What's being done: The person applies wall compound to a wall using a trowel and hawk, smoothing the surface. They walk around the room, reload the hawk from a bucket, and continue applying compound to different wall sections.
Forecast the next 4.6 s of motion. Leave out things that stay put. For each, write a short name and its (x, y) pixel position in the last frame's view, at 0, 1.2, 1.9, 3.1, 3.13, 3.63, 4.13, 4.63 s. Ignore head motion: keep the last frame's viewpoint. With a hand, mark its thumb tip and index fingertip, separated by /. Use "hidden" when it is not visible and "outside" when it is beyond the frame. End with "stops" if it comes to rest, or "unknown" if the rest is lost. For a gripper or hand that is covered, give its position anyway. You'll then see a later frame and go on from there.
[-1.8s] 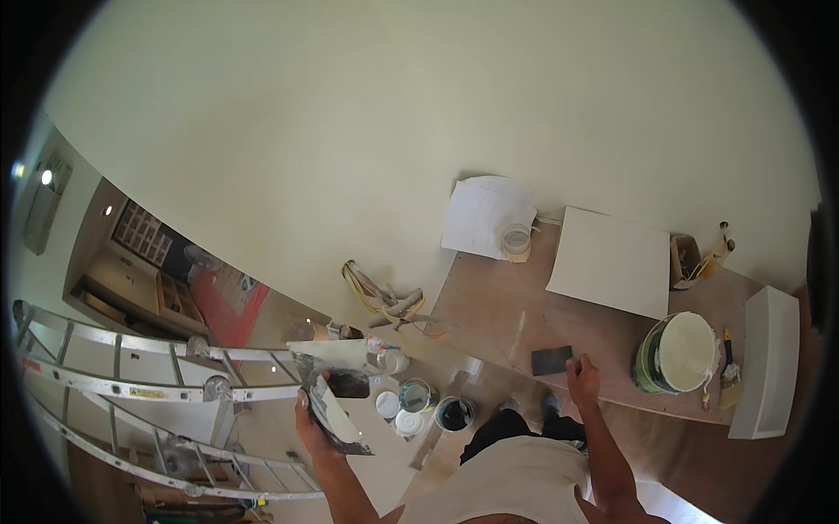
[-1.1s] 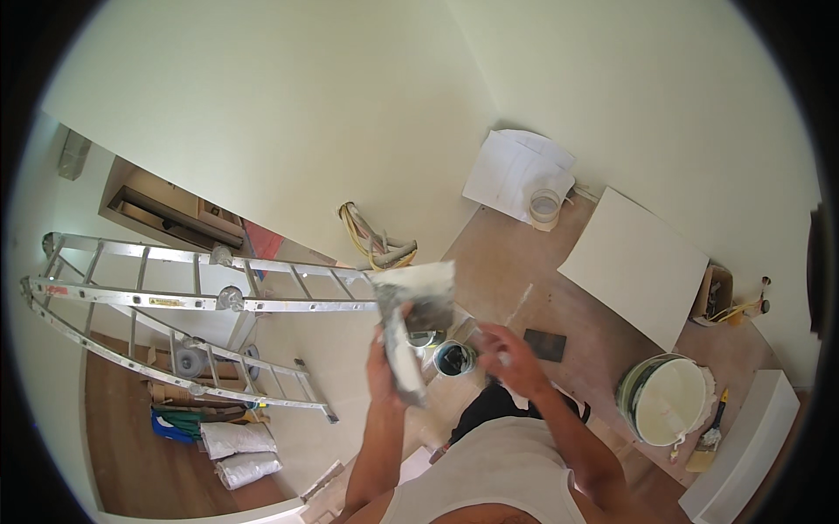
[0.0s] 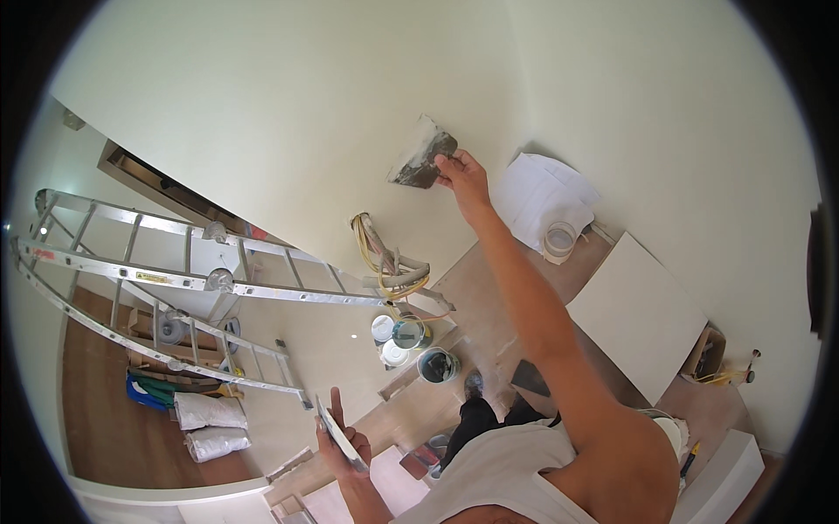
metal putty scraper blade: (422, 155) (408, 107) (432, 142) (514, 273) (521, 271) (519, 250) (508, 347) (548, 215)
metal hawk plate with compound: (340, 436) (347, 403) (347, 414) (348, 429) (348, 429) (347, 440) (366, 425) (351, 457)
large white paper sheet: (543, 207) (543, 207) (543, 207) (543, 207) (543, 207) (530, 208) (512, 286) (495, 274)
small white paper sheet: (564, 169) (564, 169) (564, 169) (564, 169) (564, 169) (564, 169) (564, 169) (529, 187)
left hand: (319, 420)/(330, 406) (321, 384)/(336, 368) (326, 397)/(338, 387) (325, 407)/(339, 391) (324, 410)/(338, 395) (326, 425)/(337, 412) (345, 401)/(363, 394) (330, 440)/(338, 428)
right hand: (447, 156)/(449, 154) (414, 82)/(404, 83) (451, 133)/(454, 132) (514, 251)/(507, 262) (517, 249)/(507, 260) (528, 236)/(520, 237) (513, 321)/(523, 325) (541, 193)/(554, 182)

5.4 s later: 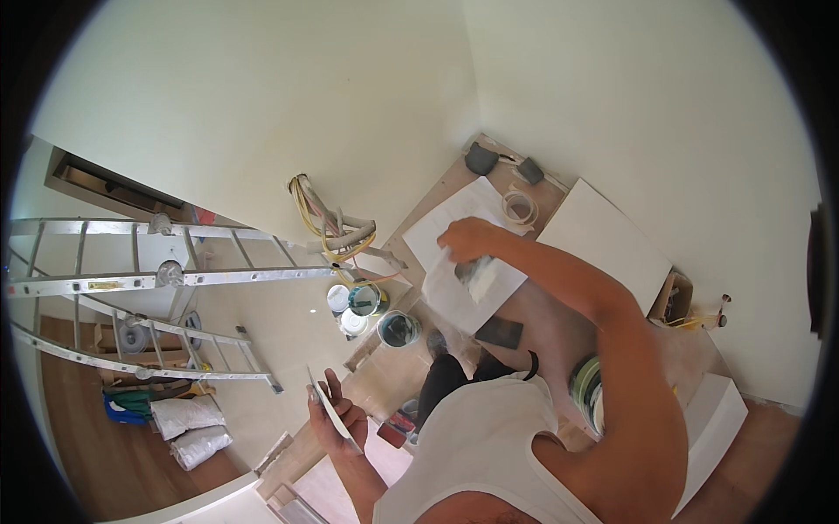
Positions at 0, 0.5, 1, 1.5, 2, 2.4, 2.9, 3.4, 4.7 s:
metal putty scraper blade: (476, 272) (497, 243) (485, 266) (498, 225) (497, 216) (490, 276) (497, 284) (377, 329) (403, 282)
metal hawk plate with compound: (333, 411) (339, 417) (344, 406) (350, 393) (351, 379) (353, 353) (348, 357) (310, 369) (319, 349)
small white paper sheet: (463, 286) (479, 203) stops
roll of masking tape: (519, 207) (520, 206) (498, 215) (524, 186) (516, 177) (485, 239) (482, 247) stops
left hand: (306, 393)/(319, 382) (314, 399)/(326, 388) (321, 386)/(333, 379) (326, 375)/(340, 367) (329, 365)/(343, 354) (342, 345)/(357, 332) (322, 351)/(342, 335) (286, 369)/(299, 352) (288, 352)/(309, 330)
right hand: (453, 259)/(446, 248) (501, 221)/(511, 217) (494, 234)/(496, 227) (501, 203)/(515, 198) (499, 201)/(501, 192) (485, 253)/(489, 249) (506, 263)/(487, 267) (379, 331)/(386, 306) (408, 288)/(409, 279)

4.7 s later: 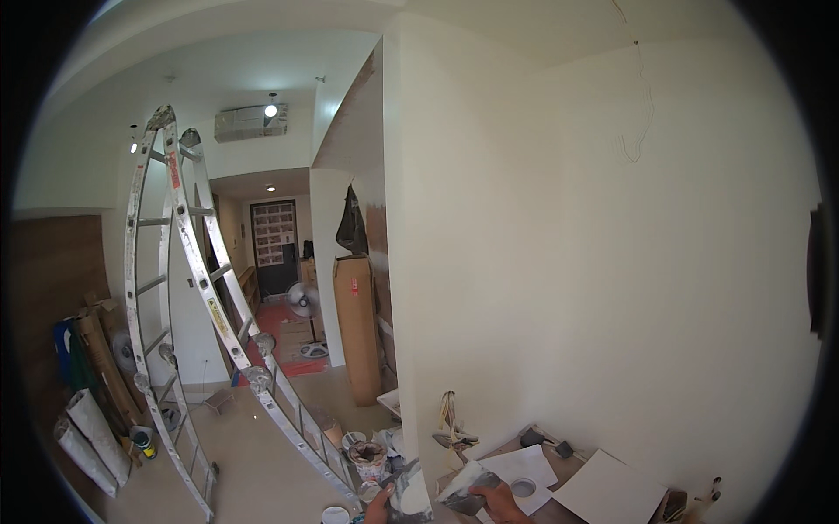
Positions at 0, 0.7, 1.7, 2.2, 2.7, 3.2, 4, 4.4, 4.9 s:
metal putty scraper blade: (467, 489) (437, 469) (424, 483) (435, 490) (429, 493) (440, 471) (498, 360) stops
metal hawk plate with compound: (408, 491) (368, 505) (381, 514) (396, 518) (386, 493) (393, 504) outside outside outside
left hand: (385, 481)/(406, 478) (342, 502)/(362, 495) (352, 496)/(366, 497) (374, 497)/(386, 501) (360, 489)/(366, 483) (374, 484)/(378, 481) (322, 514)/(331, 512) (316, 518)/(326, 518) (325, 516)/(336, 514)
right hand: (471, 492)/(471, 489) (441, 471)/(441, 453) (442, 496)/(423, 498) (453, 499)/(436, 502) (429, 499)/(412, 478) (455, 487)/(441, 488) (496, 374)/(500, 365) stops

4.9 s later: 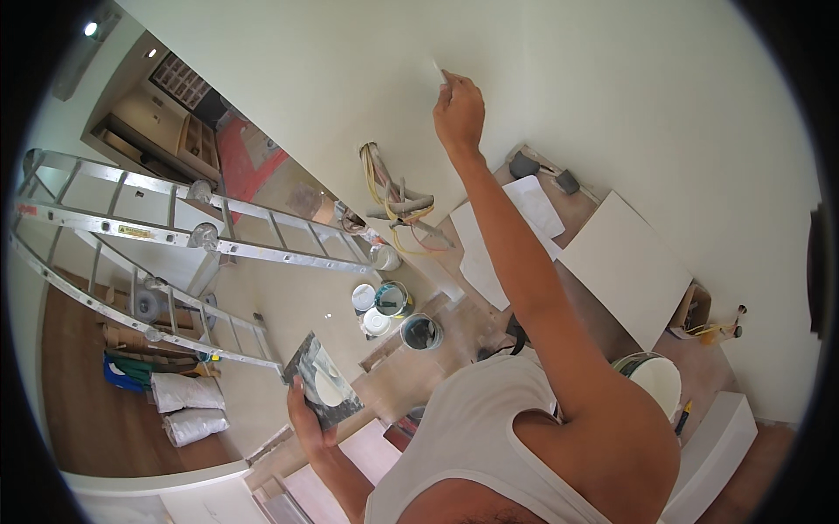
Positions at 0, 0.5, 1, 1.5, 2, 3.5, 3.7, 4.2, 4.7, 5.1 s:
metal putty scraper blade: (439, 73) (465, 133) (485, 217) (450, 307) (449, 433) (517, 417) (518, 425) (508, 431) outside outside
metal hawk plate with compound: (321, 381) (321, 383) (364, 317) (410, 292) (465, 321) (557, 349) (557, 364) (589, 385) (630, 521) outside
left hand: (295, 378)/(308, 365) (292, 374)/(305, 359) (334, 299)/(353, 286) (391, 271)/(413, 266) (433, 308)/(459, 299) (473, 354)/(479, 360) (473, 368)/(483, 380) (478, 327)/(484, 335) (570, 440)/(570, 443) outside
right hand: (440, 90)/(443, 74) (466, 141)/(469, 133) (479, 221)/(478, 204) (462, 337)/(458, 305) (460, 387)/(451, 390) (540, 395)/(520, 383) (533, 402)/(513, 393) (544, 403)/(517, 391) (599, 521)/(595, 498) outside

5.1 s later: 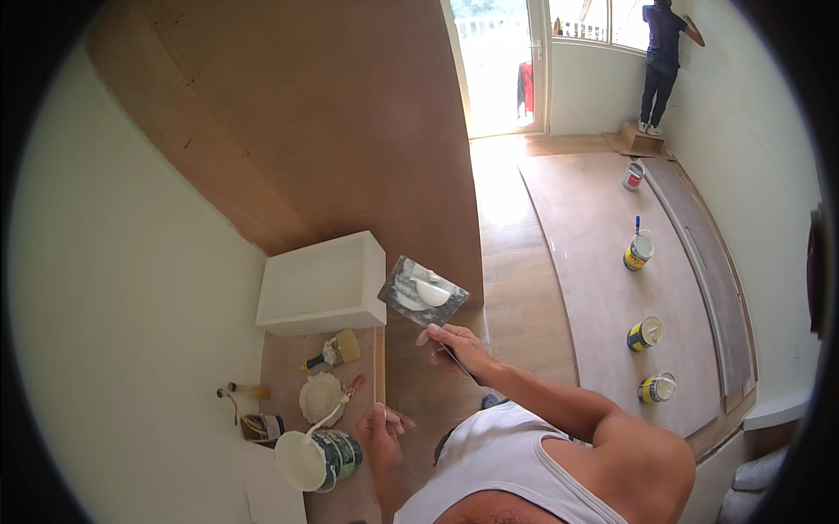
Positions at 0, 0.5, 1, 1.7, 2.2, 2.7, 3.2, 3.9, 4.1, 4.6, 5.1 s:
metal putty scraper blade: (460, 364) (550, 324) (608, 288) (656, 203) (621, 151) (589, 132) (598, 117) (605, 126) (609, 128) (602, 135) (597, 136)
metal hawk plate with compound: (422, 293) (559, 251) (622, 234) (650, 164) (599, 118) (558, 106) (568, 93) (577, 102) (582, 104) (576, 108) (574, 108)
left hand: (378, 406)/(394, 413) (434, 282)/(440, 283) (438, 160)/(438, 163) (420, 77)/(389, 66) (424, 73)/(395, 70) (423, 79)/(393, 73) (406, 91)/(387, 97) (381, 11)/(343, 18) outside/(298, 5) outside outside
right hand: (434, 324)/(423, 344) (555, 277)/(536, 284) (616, 252)/(603, 249) (650, 178)/(642, 178) (607, 131)/(600, 132) (569, 115)/(565, 119) (577, 102)/(575, 107) (586, 110)/(585, 116) (589, 112)/(587, 117) (584, 117)/(582, 123) (582, 116)/(579, 124)

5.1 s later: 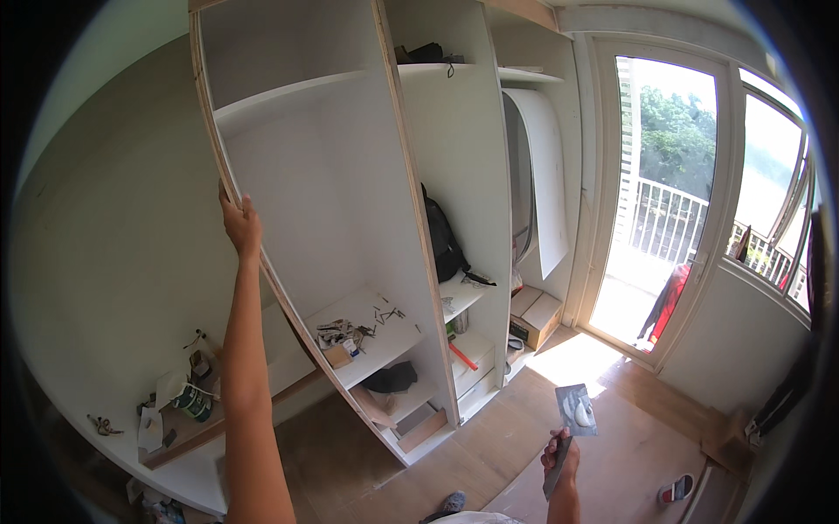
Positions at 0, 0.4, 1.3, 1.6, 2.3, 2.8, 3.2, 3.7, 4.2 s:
metal putty scraper blade: (557, 466) (567, 478) (566, 483) (564, 482) (562, 482) (562, 488) (562, 490) (565, 495) (563, 476)
metal hawk plate with compound: (575, 410) (595, 427) (597, 430) (595, 431) (594, 432) (596, 438) (596, 441) (600, 446) (563, 421)
left hand: (247, 195)/(222, 183) (246, 196)/(221, 185) (249, 193)/(225, 186) (250, 194)/(227, 189) (250, 194)/(222, 191) (244, 195)/(217, 188) (252, 194)/(226, 187) (258, 196)/(223, 200) (287, 218)/(247, 210)
right hand: (572, 428)/(556, 434) (585, 443)/(569, 448) (584, 448)/(567, 452) (583, 448)/(566, 452) (581, 449)/(564, 453) (582, 454)/(564, 458) (583, 457)/(566, 460) (586, 462)/(569, 465) (562, 441)/(550, 448)

